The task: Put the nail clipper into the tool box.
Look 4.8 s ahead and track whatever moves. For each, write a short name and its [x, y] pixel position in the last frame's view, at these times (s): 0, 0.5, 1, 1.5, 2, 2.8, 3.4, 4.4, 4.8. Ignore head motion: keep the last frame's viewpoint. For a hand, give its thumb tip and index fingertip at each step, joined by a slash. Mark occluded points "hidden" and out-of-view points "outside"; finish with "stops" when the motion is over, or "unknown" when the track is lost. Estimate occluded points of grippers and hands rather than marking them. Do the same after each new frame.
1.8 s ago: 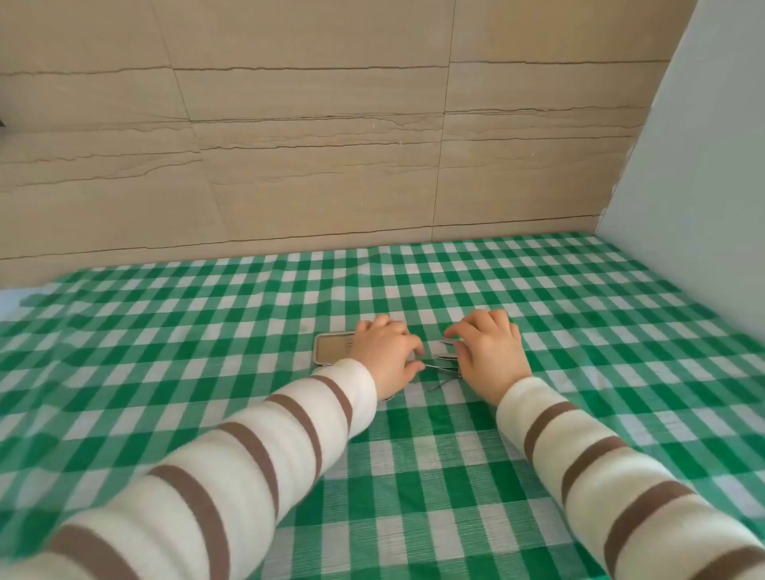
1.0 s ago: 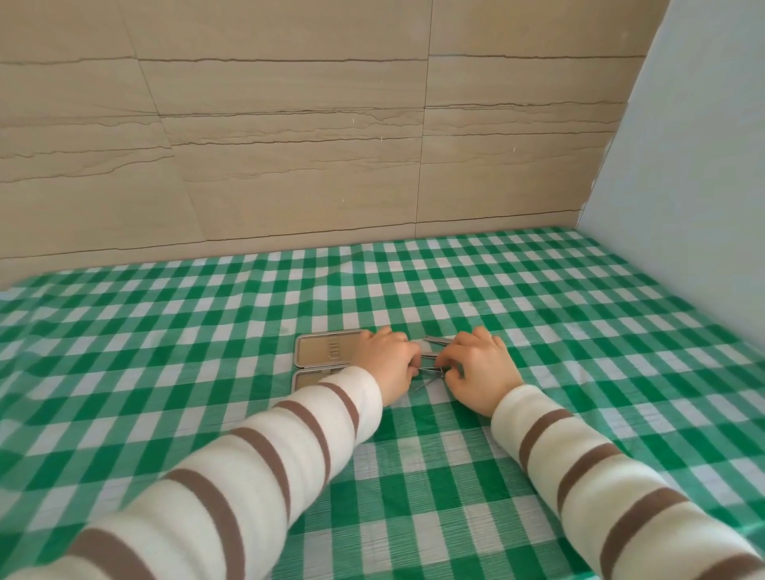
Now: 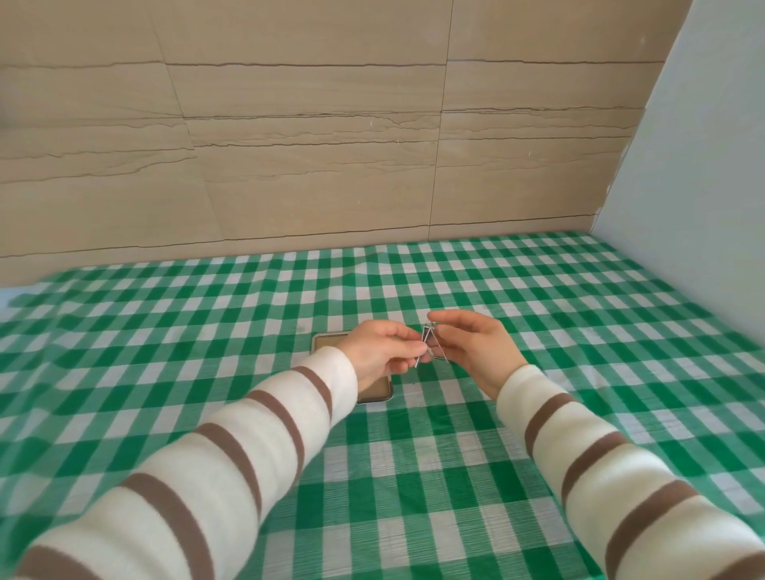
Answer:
small silver nail clipper: [427, 338] [402, 332] [395, 344] [384, 350] [374, 353] [361, 337] [355, 338] [362, 367] [362, 372]
left hand: [427, 351]/[427, 345] [401, 341]/[400, 338] [390, 349]/[398, 346] [385, 351]/[389, 346] [374, 349]/[381, 347] [359, 344]/[361, 330] [346, 340]/[350, 330] [330, 372]/[334, 365] [334, 381]/[339, 371]
right hand: [438, 329]/[427, 318] [415, 338]/[412, 340] [406, 341]/[403, 342] [389, 354]/[384, 328] [378, 352]/[375, 338] [375, 336]/[380, 335] [366, 344]/[362, 334] [373, 363]/[368, 356] [369, 366]/[365, 359]

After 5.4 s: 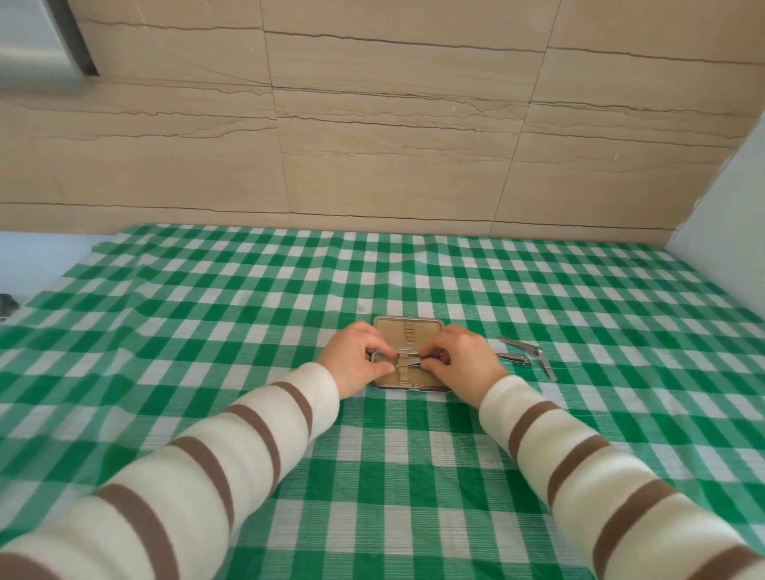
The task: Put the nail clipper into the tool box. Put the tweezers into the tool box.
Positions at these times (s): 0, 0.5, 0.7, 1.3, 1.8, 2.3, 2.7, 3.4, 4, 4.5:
slim silver nail clipper: [514, 358] [514, 358] [514, 358] [514, 358] [514, 358] [509, 359] [484, 344] [427, 366] stops
left hand: [397, 367]/[400, 354] [395, 364]/[399, 357] [396, 362]/[398, 358] [396, 357]/[398, 358] [386, 340]/[390, 342] [385, 344]/[388, 346] [380, 347]/[383, 348] [379, 357]/[381, 353] [385, 361]/[387, 353] [398, 387]/[393, 360]
right hand: [422, 359]/[420, 352] [418, 358]/[414, 353] [417, 359]/[413, 353] [460, 338]/[458, 340] [507, 358]/[508, 353] [513, 356]/[511, 352] [484, 344]/[480, 338] [438, 365]/[432, 362] [434, 368]/[427, 361] [432, 369]/[421, 358]

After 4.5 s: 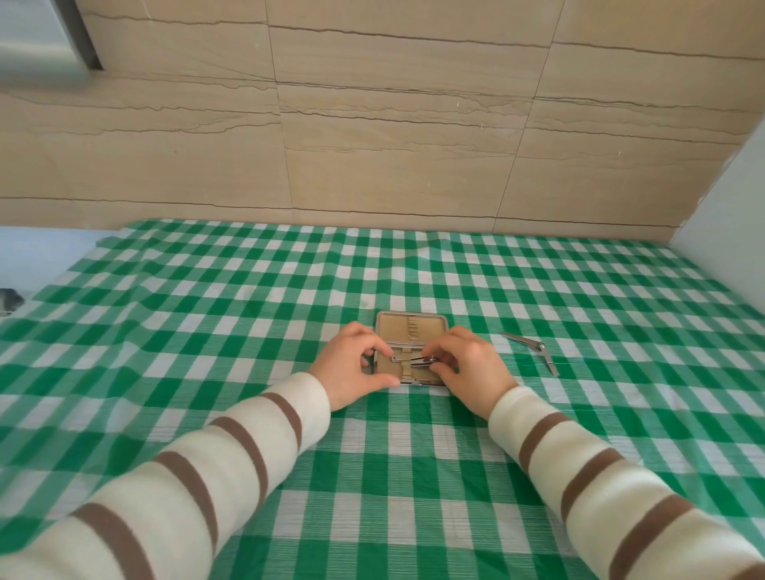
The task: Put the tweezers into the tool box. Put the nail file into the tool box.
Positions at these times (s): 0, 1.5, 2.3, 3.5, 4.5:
large silver nail clipper: hidden hidden hidden [534, 344] [449, 335]
left hand: [401, 381]/[396, 354] [403, 382]/[398, 359] [403, 382]/[401, 356] [405, 344]/[406, 338] [419, 340]/[425, 340]
right hand: [435, 363]/[424, 353] [432, 362]/[425, 338] [429, 363]/[426, 345] [543, 344]/[541, 341] [445, 332]/[439, 317]

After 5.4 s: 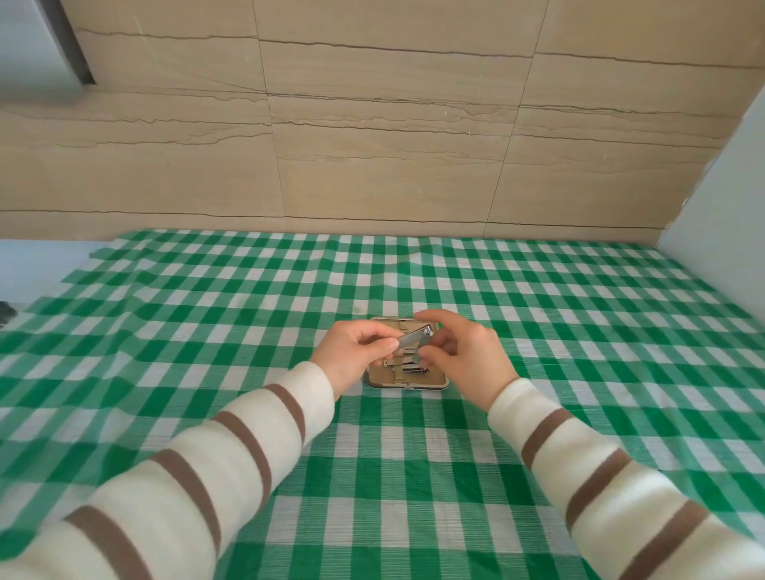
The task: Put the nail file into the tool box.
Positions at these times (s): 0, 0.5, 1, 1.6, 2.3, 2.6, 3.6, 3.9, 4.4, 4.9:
large silver nail clipper: [416, 337] [414, 343] [412, 342] [413, 343] [417, 353] [424, 363] [426, 373] [425, 376] [421, 378] [416, 379]
left hand: [397, 343]/[407, 333] [399, 343]/[411, 335] [404, 357]/[408, 323] [394, 345]/[402, 329] [393, 356]/[402, 348] [390, 366]/[394, 357] [390, 381]/[396, 369] stops
right hand: [420, 350]/[412, 317] [410, 356]/[407, 339] [412, 346]/[409, 329] [417, 346]/[413, 332] [426, 353]/[420, 341] [437, 364]/[430, 352] [430, 373]/[423, 366] [435, 373]/[421, 366] [440, 375]/[426, 354] [436, 374]/[423, 355]

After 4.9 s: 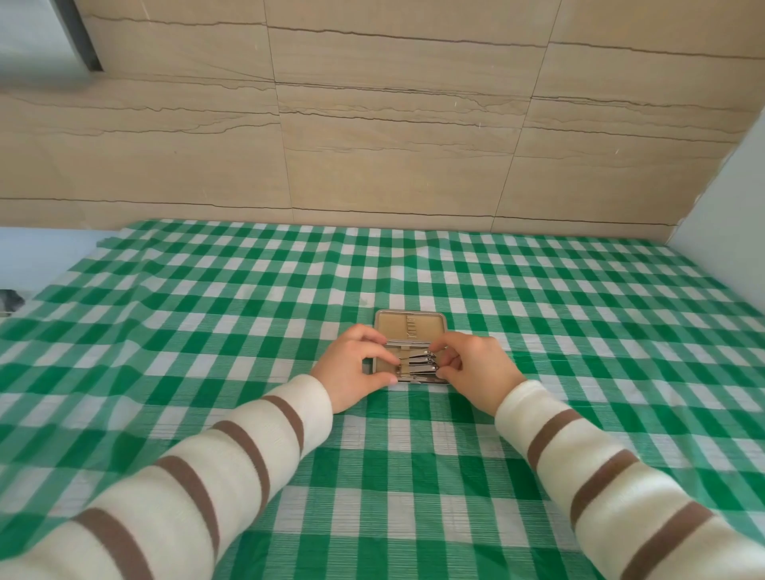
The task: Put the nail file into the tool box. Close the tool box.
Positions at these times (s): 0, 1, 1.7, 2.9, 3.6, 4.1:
beige hinged manicure case: [412, 347] [412, 347] [414, 342] [416, 360] stops
left hand: [398, 375]/[402, 360] [381, 325]/[378, 309] [379, 315]/[373, 297] [390, 378]/[386, 358] [395, 378]/[388, 364] [394, 379]/[387, 365]
right hand: [443, 368]/[430, 349] [456, 333]/[454, 320] [448, 322]/[448, 305] [441, 381]/[441, 359] [434, 378]/[438, 363] [435, 380]/[440, 364]

